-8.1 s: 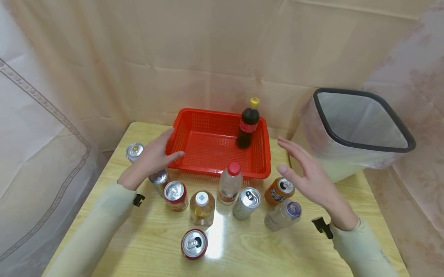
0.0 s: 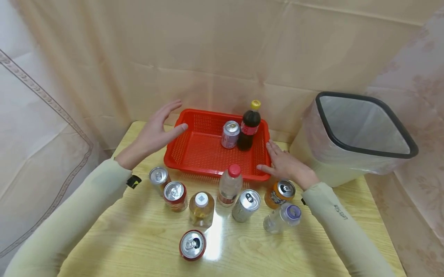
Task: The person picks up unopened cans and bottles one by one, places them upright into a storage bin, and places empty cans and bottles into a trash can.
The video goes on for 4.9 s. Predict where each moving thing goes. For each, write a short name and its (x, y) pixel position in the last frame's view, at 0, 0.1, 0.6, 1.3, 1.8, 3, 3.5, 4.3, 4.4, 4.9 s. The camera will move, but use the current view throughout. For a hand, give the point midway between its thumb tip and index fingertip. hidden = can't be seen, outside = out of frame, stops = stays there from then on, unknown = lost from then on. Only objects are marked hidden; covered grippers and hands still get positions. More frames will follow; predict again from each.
slim orange and green can: (161, 181) (161, 181) (161, 181) (161, 181) (161, 181) (160, 180) (157, 180) (148, 180) (148, 179) (142, 170)
left hand: (185, 114) (180, 116) (154, 133) (142, 159) (152, 171) (166, 177) (165, 177) (157, 175) (156, 174) (151, 167)

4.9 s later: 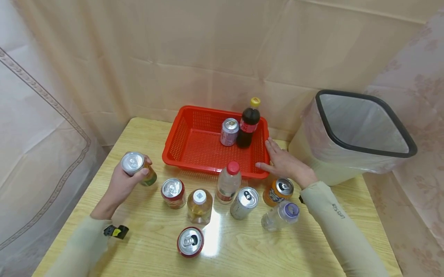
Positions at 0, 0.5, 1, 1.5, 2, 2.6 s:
slim orange and green can: (139, 168) (143, 158) (151, 145) (171, 135) (184, 124) (195, 117)
left hand: (149, 164) (153, 155) (164, 143) (181, 133) (195, 119) (203, 108)

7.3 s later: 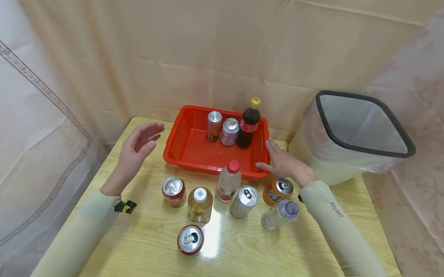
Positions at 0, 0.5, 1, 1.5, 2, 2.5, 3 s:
left hand: (158, 133) (147, 151) (161, 176) (177, 185) (182, 187) stops

